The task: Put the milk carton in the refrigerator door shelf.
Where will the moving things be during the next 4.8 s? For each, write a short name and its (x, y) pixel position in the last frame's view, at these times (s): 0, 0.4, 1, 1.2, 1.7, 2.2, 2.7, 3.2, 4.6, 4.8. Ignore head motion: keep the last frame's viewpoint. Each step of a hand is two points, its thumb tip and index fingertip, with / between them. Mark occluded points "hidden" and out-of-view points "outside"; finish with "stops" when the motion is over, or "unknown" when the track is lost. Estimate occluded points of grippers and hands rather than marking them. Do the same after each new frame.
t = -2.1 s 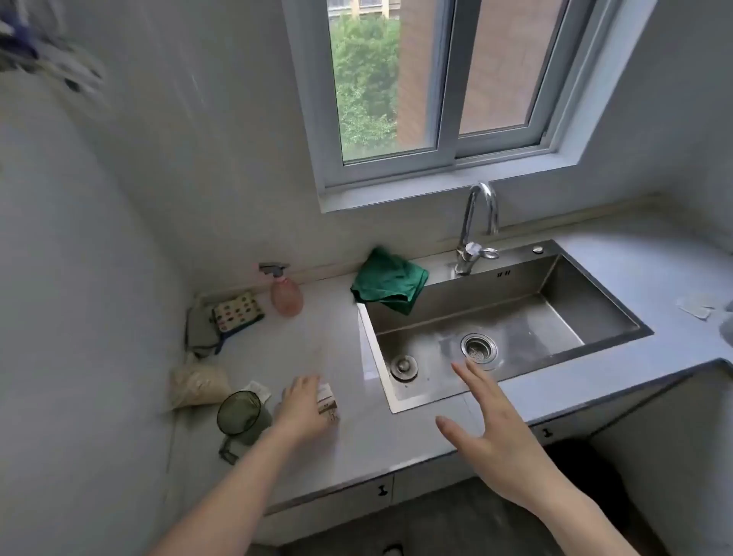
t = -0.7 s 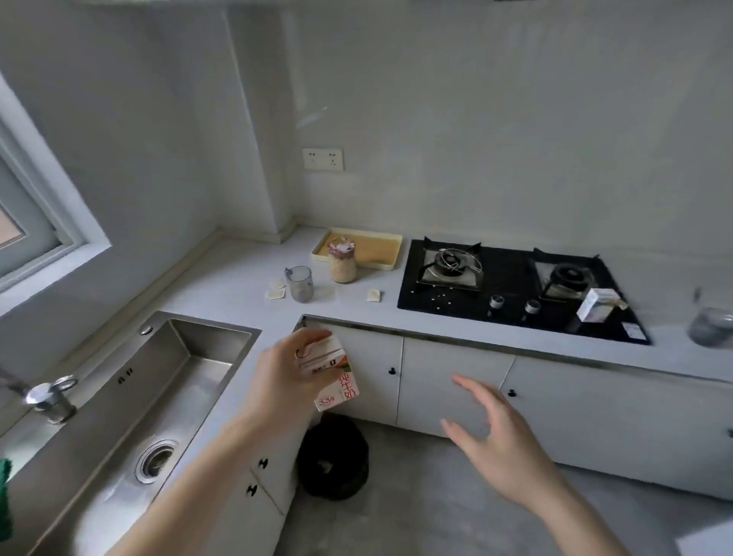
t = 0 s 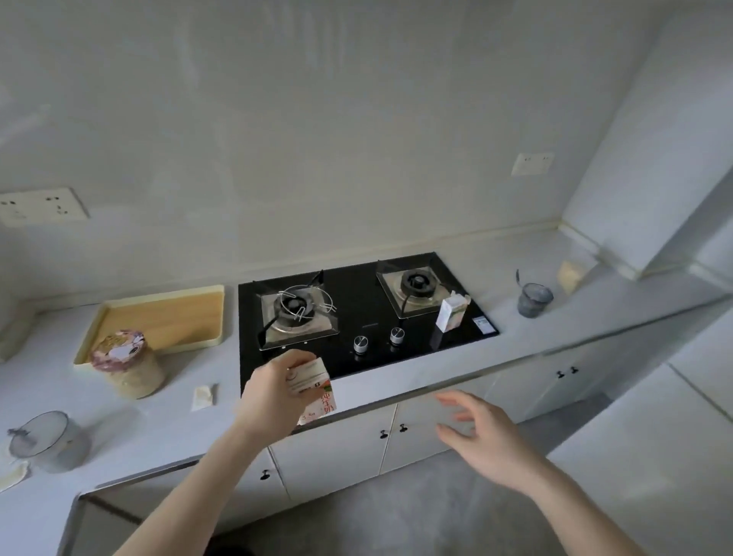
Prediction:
small white milk carton: (312, 391) (402, 338) (461, 322) (462, 321) (462, 319) (460, 321) (471, 316) (564, 273) (711, 239) (696, 243)
small white milk carton: (452, 312) (452, 312) (452, 312) (452, 312) (452, 312) (449, 317) (462, 315) (554, 265) (683, 226) (668, 233)
white refrigerator door: (712, 361) (712, 361) (712, 361) (712, 361) (712, 361) (712, 361) (712, 361) (712, 361) outside outside
left hand: (324, 391)/(319, 360) (406, 339)/(404, 314) (457, 326)/(457, 310) (458, 325)/(459, 309) (455, 324)/(444, 287) (456, 329)/(450, 301) (475, 323)/(470, 298) (560, 278)/(562, 250) (709, 244)/(711, 213) (694, 248)/(696, 217)
right hand: (436, 425)/(433, 394) (475, 359)/(477, 341) (506, 316)/(504, 303) (499, 314)/(496, 303) (483, 320)/(470, 285) (466, 326)/(464, 299) (475, 324)/(478, 297) (591, 284)/(603, 259) outside outside

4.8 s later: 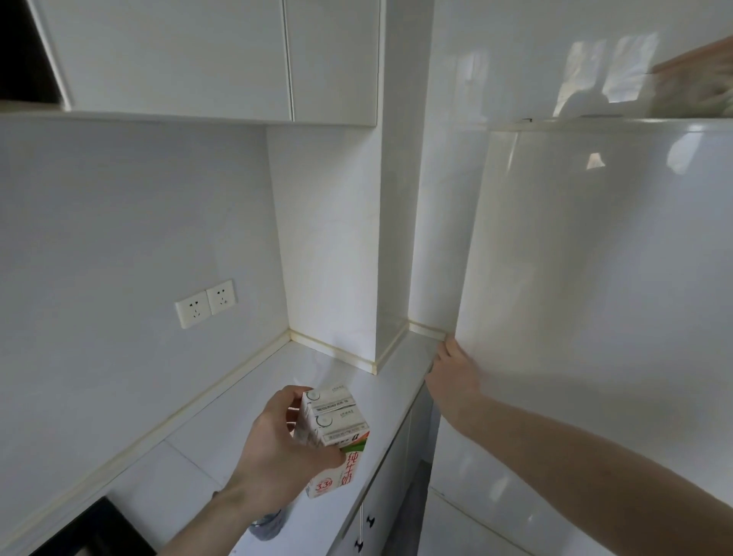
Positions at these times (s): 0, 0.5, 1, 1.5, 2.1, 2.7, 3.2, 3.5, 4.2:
small white milk carton: (339, 448) (295, 480) outside outside outside (492, 511) (564, 458) (612, 488) outside
small white milk carton: (324, 405) (285, 429) (275, 489) outside outside (471, 438) (537, 404) (590, 428) (622, 548)
white refrigerator door: (601, 338) (624, 361) (729, 418) outside outside stops
left hand: (341, 456)/(324, 403) (292, 490)/(280, 432) outside/(270, 494) outside outside (488, 492)/(474, 446) (560, 416)/(545, 412) (607, 427)/(598, 436) (641, 515)/(648, 528)
right hand: (450, 379)/(444, 360) (432, 428)/(430, 413) outside outside outside (582, 497)/(559, 471) (583, 453)/(581, 433) (629, 470)/(625, 444) outside

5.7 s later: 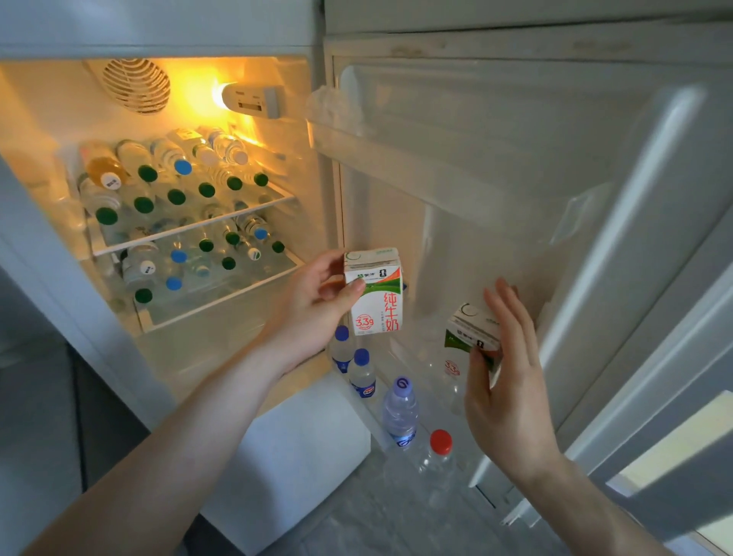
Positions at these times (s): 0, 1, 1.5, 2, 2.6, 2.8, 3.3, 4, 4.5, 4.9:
small white milk carton: (470, 343) (467, 343) (467, 342) (464, 341) (453, 342) (453, 349) (474, 361) (474, 361) (474, 361) hidden
small white milk carton: (374, 291) (426, 317) (424, 319) (423, 321) (416, 318) (416, 324) (416, 324) (416, 324) (416, 324) hidden
white refrigerator door: (504, 264) (504, 264) (504, 264) (504, 264) (504, 264) (504, 264) (504, 264) (492, 274) (474, 299) (400, 291)
left hand: (359, 284)/(360, 257) (409, 298)/(424, 271) (402, 305)/(419, 288) (400, 322)/(412, 301) (383, 352)/(393, 305) (385, 368)/(389, 313) (356, 427)/(361, 373) outside/(469, 520) outside outside
right hand: (485, 352)/(489, 294) (484, 362)/(467, 315) (484, 362)/(468, 317) (480, 358)/(462, 320) (473, 362)/(458, 322) (470, 374)/(453, 324) (490, 430)/(480, 390) (715, 397)/(723, 360) (684, 435)/(720, 423) (545, 483)/(586, 446)

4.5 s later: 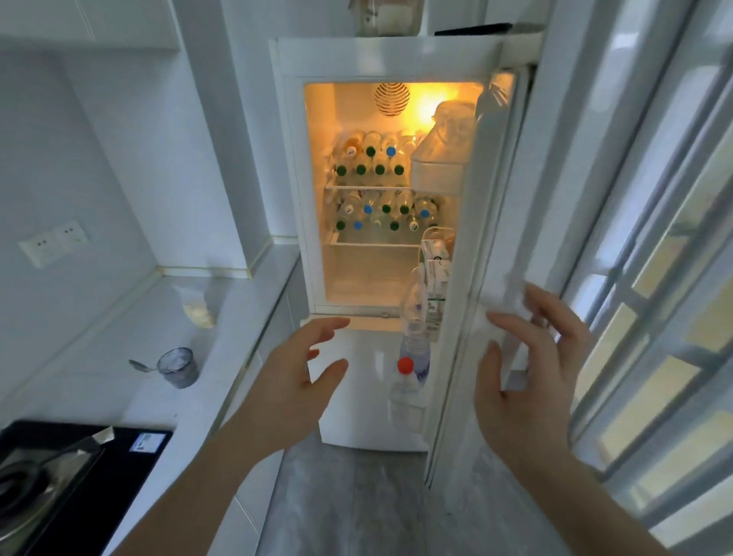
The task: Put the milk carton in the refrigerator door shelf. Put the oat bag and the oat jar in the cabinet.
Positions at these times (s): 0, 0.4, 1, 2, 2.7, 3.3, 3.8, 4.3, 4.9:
white refrigerator door: (493, 269) (411, 225) (339, 199) (380, 164) (386, 147) (384, 148) (242, 238) stops
left hand: (340, 357)/(348, 318) (309, 339)/(313, 304) (280, 248)/(278, 229) (275, 200)/(274, 190) (289, 199)/(280, 195) (288, 202)/(282, 200) (299, 254)/(292, 237) (232, 331)/(226, 316) (130, 417)/(115, 394)
right hand: (499, 342)/(493, 315) (397, 310)/(402, 274) (364, 261)/(368, 225) (385, 215)/(384, 183) (383, 222)/(387, 176) (378, 229)/(381, 183) (354, 250)/(350, 212) (292, 296)/(280, 266) (214, 363)/(198, 329)

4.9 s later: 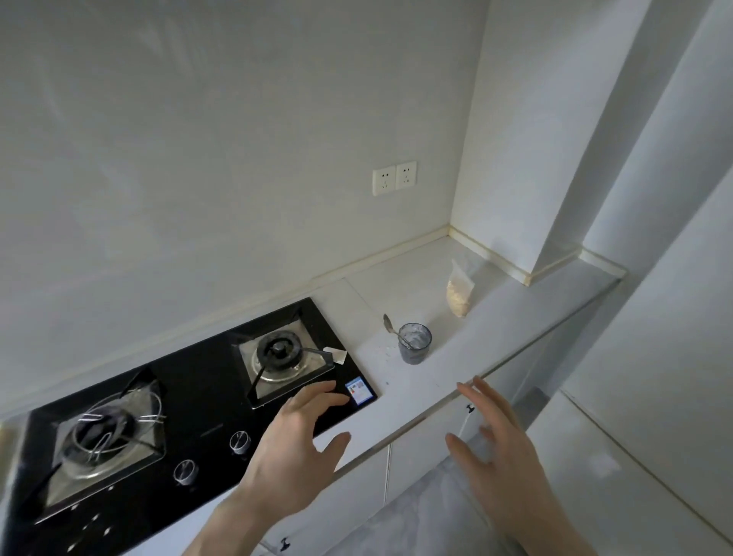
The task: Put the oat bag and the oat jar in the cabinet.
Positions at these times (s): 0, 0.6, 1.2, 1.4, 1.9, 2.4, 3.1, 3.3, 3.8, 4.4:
clear plastic bag of oats: (459, 290) (459, 290) (459, 290) (459, 290) (459, 290) (455, 292) (356, 250) (321, 299) (258, 413) (149, 555)
left hand: (347, 432)/(350, 394) (316, 410)/(312, 378) (377, 359)/(366, 335) (376, 358)/(362, 334) (364, 356)/(350, 333) (373, 343)/(355, 323) (333, 366)/(305, 352) (308, 397)/(276, 384) (199, 553)/(145, 545) outside
right hand: (448, 438)/(456, 387) (418, 399)/(419, 360) (447, 333)/(438, 307) (441, 330)/(433, 305) (457, 289)/(456, 273) (461, 285)/(463, 290) (367, 233)/(369, 239) (326, 266)/(334, 273) (247, 385)/(251, 388) (126, 517)/(124, 526)

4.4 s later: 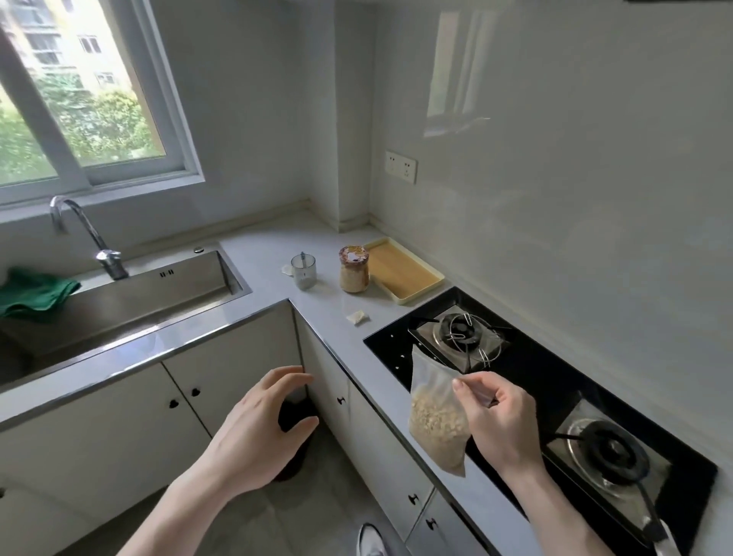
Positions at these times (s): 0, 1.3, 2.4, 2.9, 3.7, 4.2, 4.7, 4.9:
clear plastic bag of oats: (439, 413) (355, 272) (354, 270) (354, 270) hidden hidden hidden hidden
left hand: (314, 412)/(316, 374) (287, 272)/(283, 256) (246, 289)/(240, 275) (158, 319)/(144, 306) outside outside outside outside
right hand: (458, 385)/(455, 387) (363, 259)/(362, 259) (294, 279)/(289, 263) (206, 294)/(195, 274) outside outside outside outside

